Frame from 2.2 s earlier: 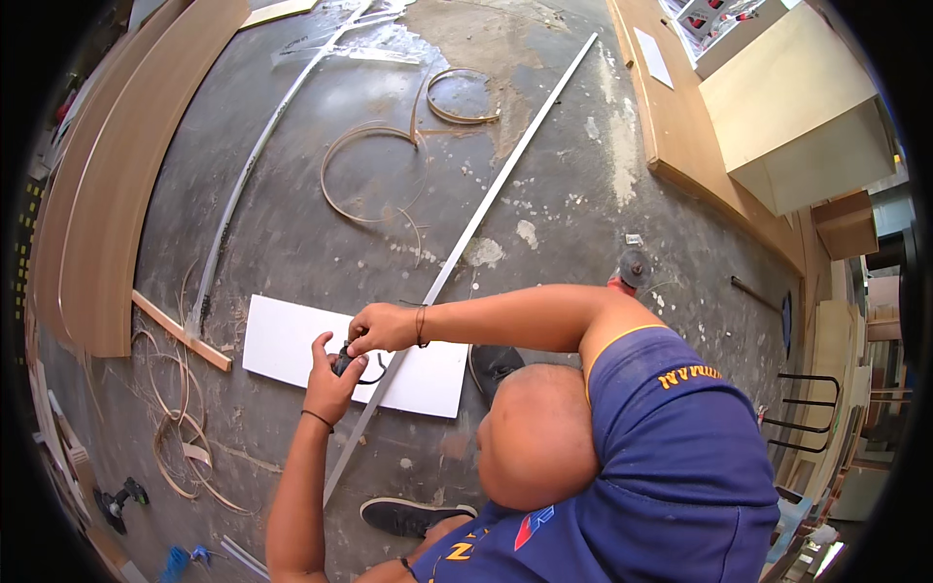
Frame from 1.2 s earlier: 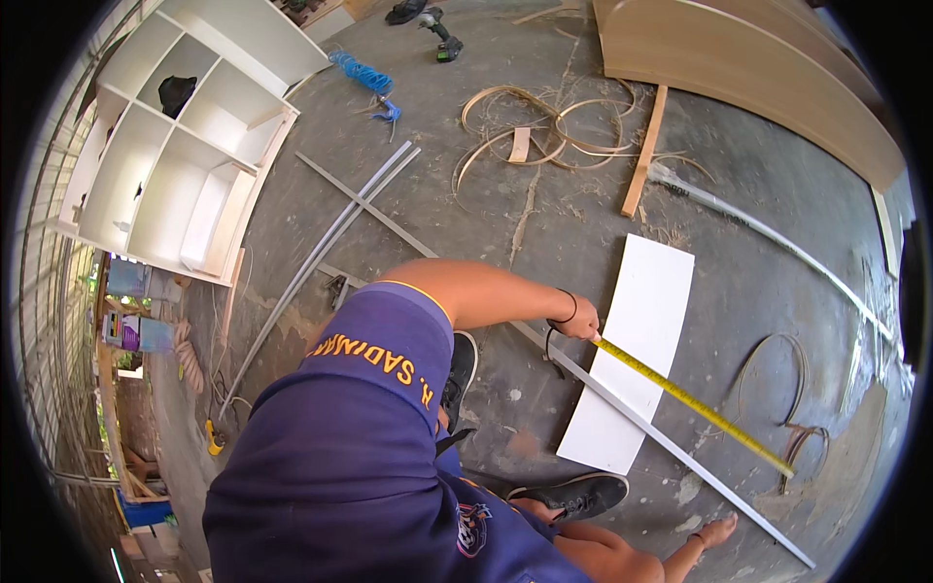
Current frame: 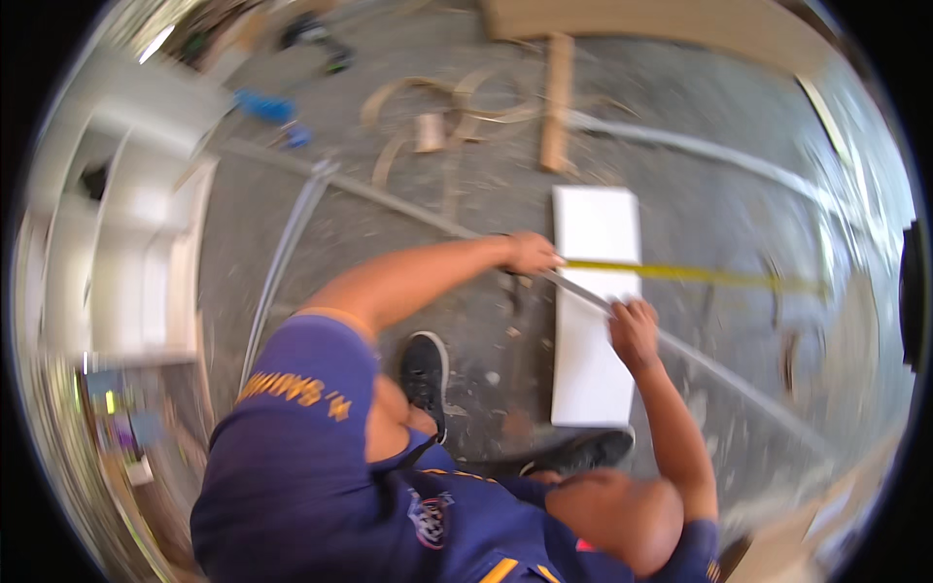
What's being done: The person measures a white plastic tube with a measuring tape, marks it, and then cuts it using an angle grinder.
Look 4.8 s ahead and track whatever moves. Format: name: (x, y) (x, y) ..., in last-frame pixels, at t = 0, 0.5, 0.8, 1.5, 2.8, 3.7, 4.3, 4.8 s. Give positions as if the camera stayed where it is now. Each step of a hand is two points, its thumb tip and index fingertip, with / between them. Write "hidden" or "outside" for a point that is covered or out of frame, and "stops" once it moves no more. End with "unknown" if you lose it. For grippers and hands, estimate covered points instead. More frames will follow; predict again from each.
black tape measure with yellow blade: (542, 261) (592, 342) (570, 300) (610, 332) (564, 311) stops
long white plastic strip: (547, 273) (594, 316) (569, 303) (586, 313) (550, 306) (562, 307) stops
left hand: (560, 266)/(543, 274) (604, 345)/(584, 342) (576, 308)/(562, 301) (621, 336)/(603, 330) (575, 314)/(560, 307) stops
right hand: (613, 322)/(614, 310) (687, 372)/(670, 374) (750, 427)/(739, 428) (748, 410)/(738, 411) (722, 401)/(723, 401) (649, 344)/(648, 337) (641, 344)/(640, 338) (641, 344)/(639, 339)

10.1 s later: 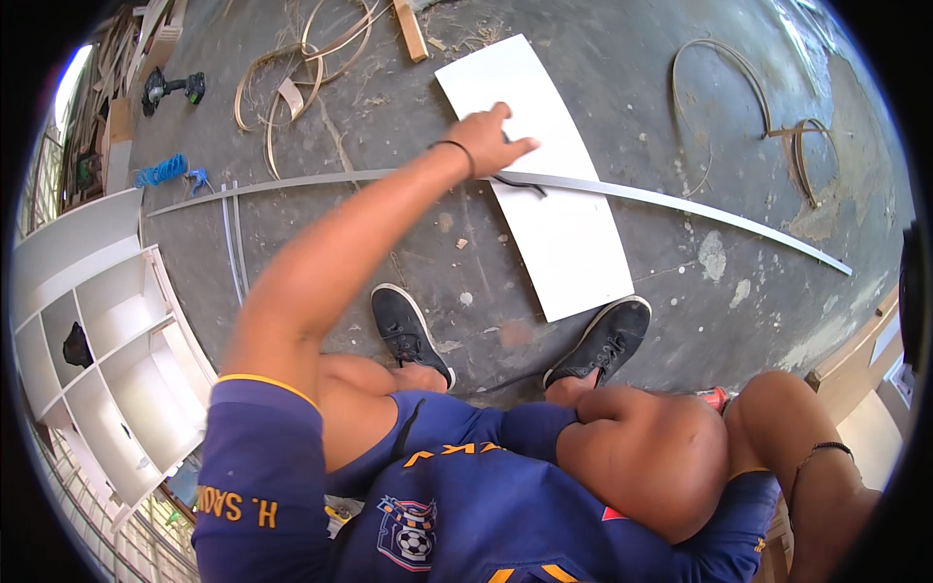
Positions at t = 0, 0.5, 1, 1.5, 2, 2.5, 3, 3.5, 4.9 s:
black tape measure with yellow blade: (499, 143) (366, 135) (350, 126) stops
long white plastic strip: (474, 175) (474, 175) (477, 181) (488, 157) (481, 147) (489, 149) (474, 154) (487, 162) (487, 162)
white rectangular board: (542, 175) (542, 175) (542, 175) (542, 175) (561, 165) (592, 160) stops
red and black angle grinder: (711, 399) (711, 399) (711, 399) (711, 399) (711, 399) (711, 399) (706, 391) (670, 328) (667, 208)
left hand: (537, 145)/(503, 117) (385, 137)/(383, 120) (379, 170)/(378, 150) (381, 181)/(366, 175) (381, 177)/(365, 174) (388, 177)/(373, 174) (379, 181)/(366, 173) (520, 299)/(529, 255) (583, 294)/(584, 222)

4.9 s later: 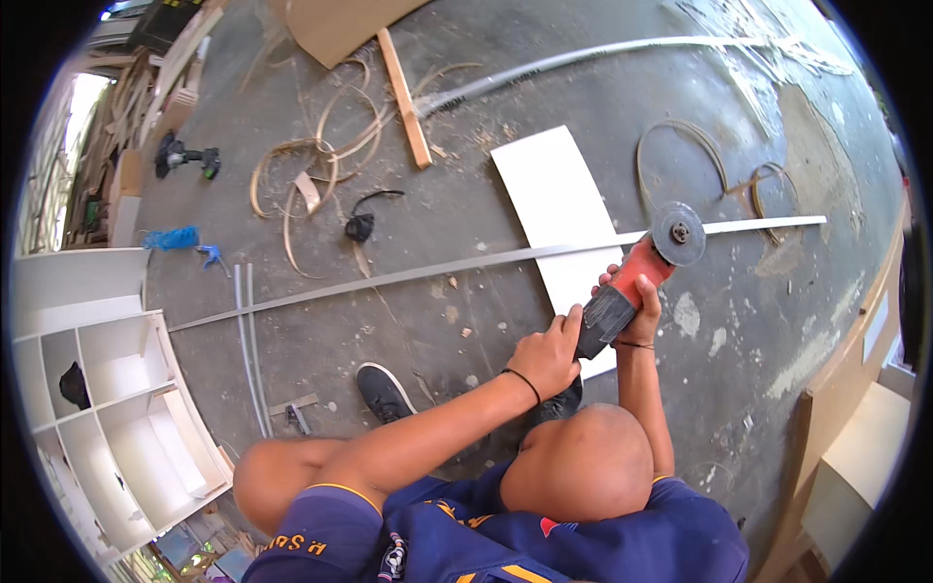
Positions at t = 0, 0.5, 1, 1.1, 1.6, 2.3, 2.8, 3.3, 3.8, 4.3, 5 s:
long white plastic strip: (466, 264) (466, 264) (466, 264) (466, 264) (510, 259) stops
red and black angle grinder: (636, 283) (650, 327) (655, 330) (658, 321) (640, 294) (631, 291) stops
left hand: (574, 365)/(569, 305) (615, 403)/(602, 375) (614, 393)/(603, 359) (589, 341)/(574, 306) (509, 263)/(496, 258) stops
right hand: (642, 277)/(623, 260) (650, 320)/(643, 311) (655, 327)/(654, 319) (658, 320)/(661, 309) (631, 303)/(646, 286) (622, 299)/(637, 282) stops

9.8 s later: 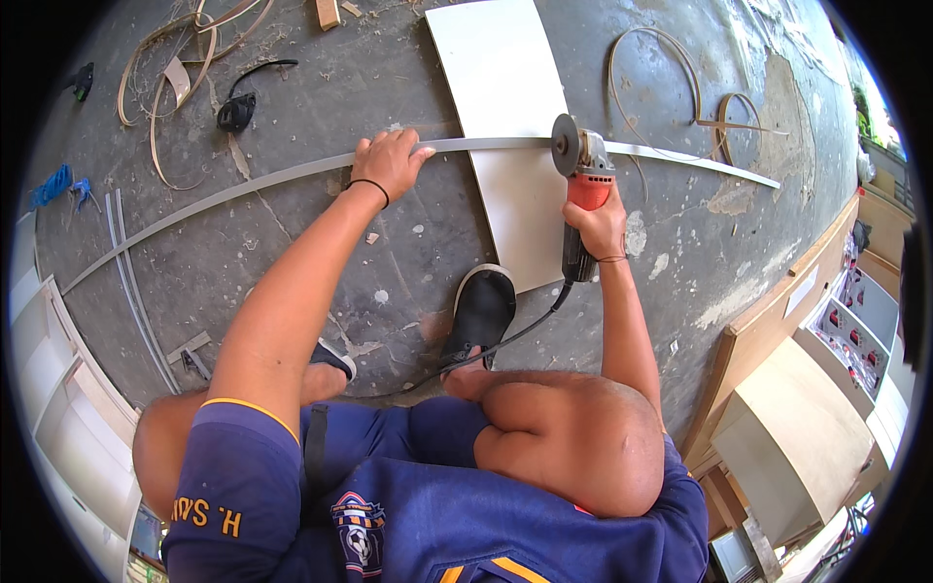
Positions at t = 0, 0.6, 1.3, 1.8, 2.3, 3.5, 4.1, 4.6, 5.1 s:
long white plastic strip: (430, 146) (429, 146) (429, 146) (430, 147) hidden (409, 137) (370, 122) stops
red and black angle grinder: (586, 197) (587, 197) (588, 196) (588, 194) (589, 193) (629, 220) (652, 276) (648, 280) (635, 259)
short white plastic strip: hidden hidden hidden hidden hidden (682, 162) (702, 165) (701, 158) (663, 50)
right hand: (570, 202)/(587, 180) (569, 202)/(587, 182) (572, 203)/(587, 179) (572, 201)/(589, 182) (572, 200)/(588, 182) (613, 219)/(624, 205) (653, 270)/(652, 262) (648, 275)/(646, 268) (642, 254)/(636, 249)

